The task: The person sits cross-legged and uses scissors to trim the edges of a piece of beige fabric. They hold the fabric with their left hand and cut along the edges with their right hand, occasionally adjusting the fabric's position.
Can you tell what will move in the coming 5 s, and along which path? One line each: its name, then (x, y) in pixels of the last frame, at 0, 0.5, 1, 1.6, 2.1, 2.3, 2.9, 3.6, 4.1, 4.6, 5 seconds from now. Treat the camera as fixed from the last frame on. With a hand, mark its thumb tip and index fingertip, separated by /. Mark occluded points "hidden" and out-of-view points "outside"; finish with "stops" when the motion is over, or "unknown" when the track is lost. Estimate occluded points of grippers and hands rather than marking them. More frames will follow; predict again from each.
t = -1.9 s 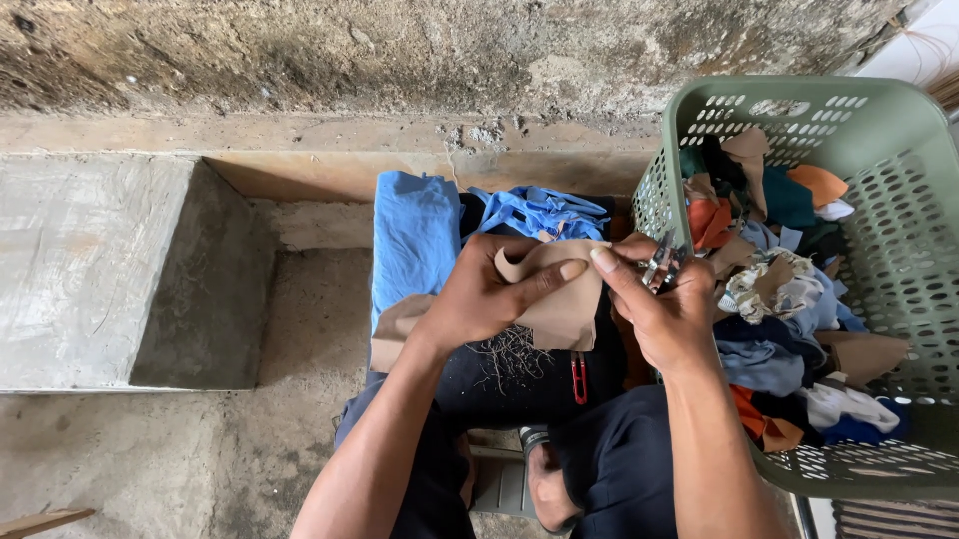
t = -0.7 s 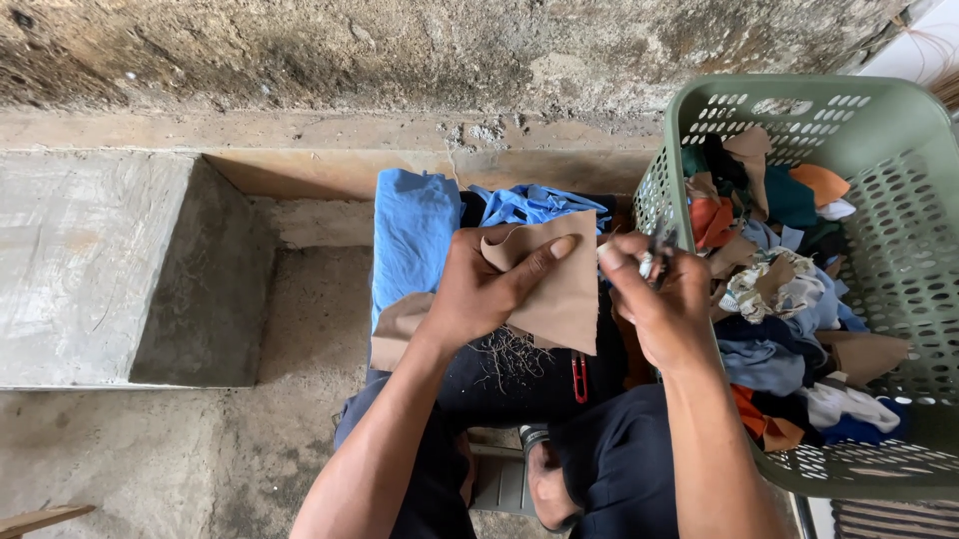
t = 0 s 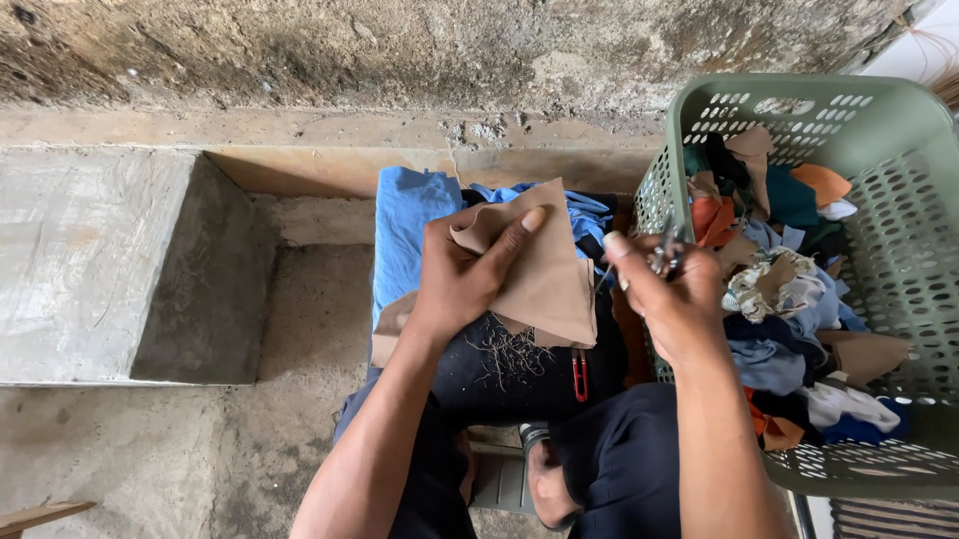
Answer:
large beige fabric piece: (536, 266) (517, 251) (536, 217) (530, 219) (544, 224) (549, 227) (540, 250) (541, 246) (547, 256) (539, 263) (500, 247)
small metal thread scissors: (667, 256) (627, 277) (647, 273) (648, 274) (677, 263) (671, 256) (648, 289) (666, 268) (717, 251) (754, 240) (766, 238)
left hand: (534, 218)/(508, 261) (511, 206)/(491, 249) (430, 174)/(533, 197) (560, 280)/(546, 236) (572, 295)/(558, 242) (578, 300)/(567, 246) (563, 290)/(549, 244) (562, 279)/(538, 249) (552, 289)/(535, 261) (542, 298)/(527, 273) (512, 278)/(483, 272)
right hand: (609, 244)/(611, 259) (587, 309)/(583, 304) (590, 281)/(594, 275) (594, 274)/(598, 263) (617, 254)/(613, 266) (621, 254)/(614, 254) (587, 286)/(588, 298) (613, 268)/(614, 249) (655, 238)/(649, 240) (697, 218)/(694, 221) (706, 214)/(707, 228)

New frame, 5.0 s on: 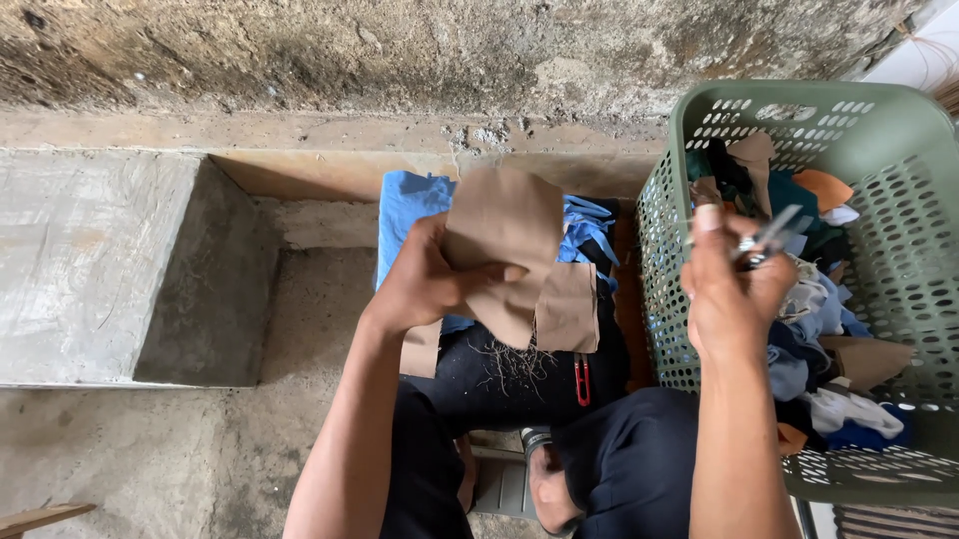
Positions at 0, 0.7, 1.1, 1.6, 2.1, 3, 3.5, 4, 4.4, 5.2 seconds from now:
large beige fabric piece: (503, 247) (502, 218) (502, 219) (497, 217) (516, 226) (541, 249) (537, 273) (478, 208) (480, 215) (517, 220)
small metal thread scissors: (767, 240) (633, 284) (632, 283) (662, 268) (672, 255) (728, 250) (809, 241) (629, 299) (629, 272) (699, 270)
left hand: (515, 277)/(486, 272) (523, 244)/(497, 244) (524, 245)/(498, 252) (521, 242)/(492, 247) (543, 250)/(497, 270) (546, 272)/(530, 259) (540, 288)/(543, 248) (506, 241)/(479, 243) (516, 233)/(497, 233) (550, 277)/(546, 248)
right hand: (708, 215)/(709, 229) (572, 302)/(570, 294) (573, 299)/(571, 302) (602, 278)/(593, 272) (618, 265)/(612, 231) (664, 235)/(657, 227) (746, 213)/(742, 215) (590, 307)/(601, 327) (585, 299)/(568, 274) (636, 257)/(638, 235)

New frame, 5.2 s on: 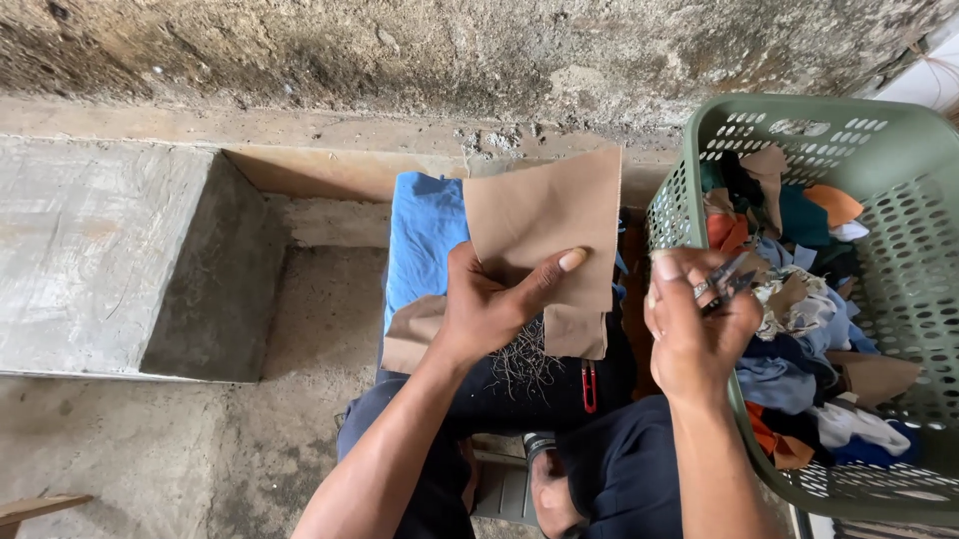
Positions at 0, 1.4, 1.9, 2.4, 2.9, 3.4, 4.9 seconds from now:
large beige fabric piece: (545, 228) (563, 267) (514, 227) (522, 235) (511, 247) (521, 253) (568, 278)
small metal thread scissors: (722, 283) (691, 280) (672, 303) (712, 352) (682, 346) (677, 354) (730, 364)
left hand: (577, 285)/(574, 256) (588, 297)/(604, 259) (572, 276)/(552, 238) (595, 314)/(557, 309) (607, 330)/(581, 299) (615, 345)/(574, 341) (547, 310)/(559, 247)
right hand: (658, 267)/(661, 246) (610, 273)/(624, 246) (603, 299)/(600, 278) (630, 321)/(631, 312) (697, 375)/(686, 322) (695, 374)/(664, 335) (670, 353)/(676, 351)

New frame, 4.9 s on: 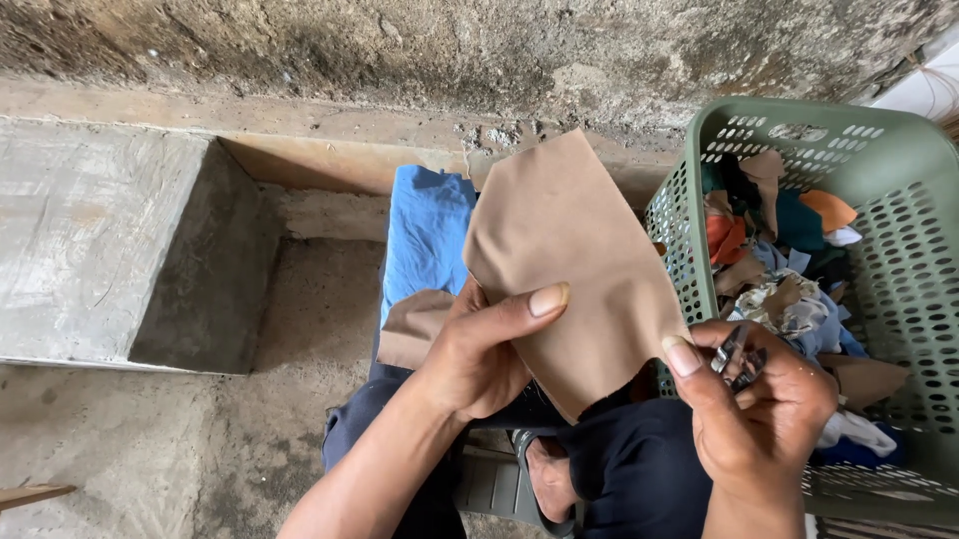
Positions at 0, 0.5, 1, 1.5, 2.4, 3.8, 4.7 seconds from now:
large beige fabric piece: (575, 269) (601, 304) (600, 300) (594, 295) (548, 276) (549, 279) (553, 283)
small metal thread scissors: (734, 358) (728, 336) (722, 350) (728, 352) (680, 346) stops
left hand: (556, 299)/(568, 238) (645, 331)/(633, 257) (657, 338)/(641, 313) (626, 329)/(613, 309) (619, 332)/(593, 290) (622, 340)/(605, 318) (630, 340)/(619, 318)
right hand: (675, 347)/(681, 345) (677, 321)/(685, 322) (673, 335)/(678, 335) (672, 335)/(683, 338) (705, 360)/(681, 314) stops

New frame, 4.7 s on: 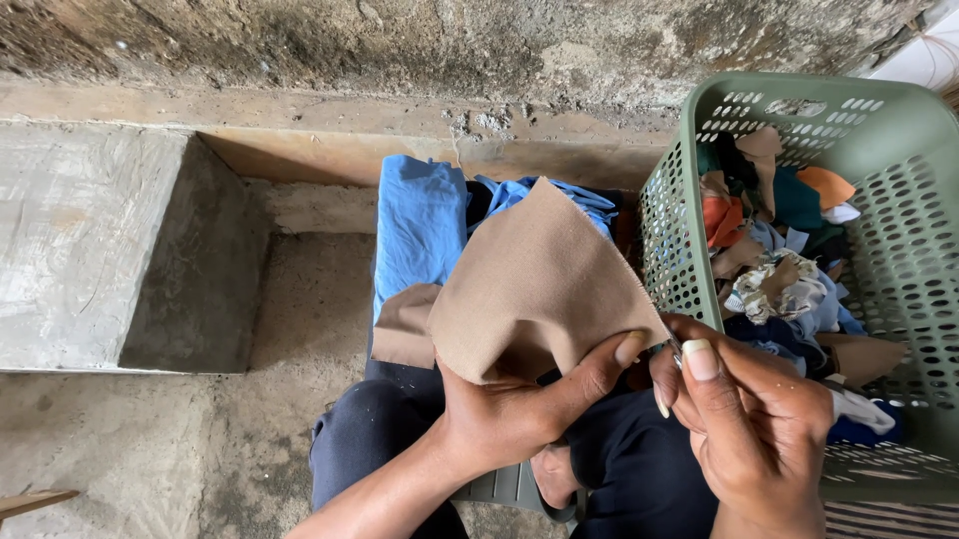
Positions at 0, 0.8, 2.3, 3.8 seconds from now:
right hand: (697, 358)/(671, 314) (694, 356)/(675, 317) (696, 351)/(668, 305) (689, 348)/(660, 356)

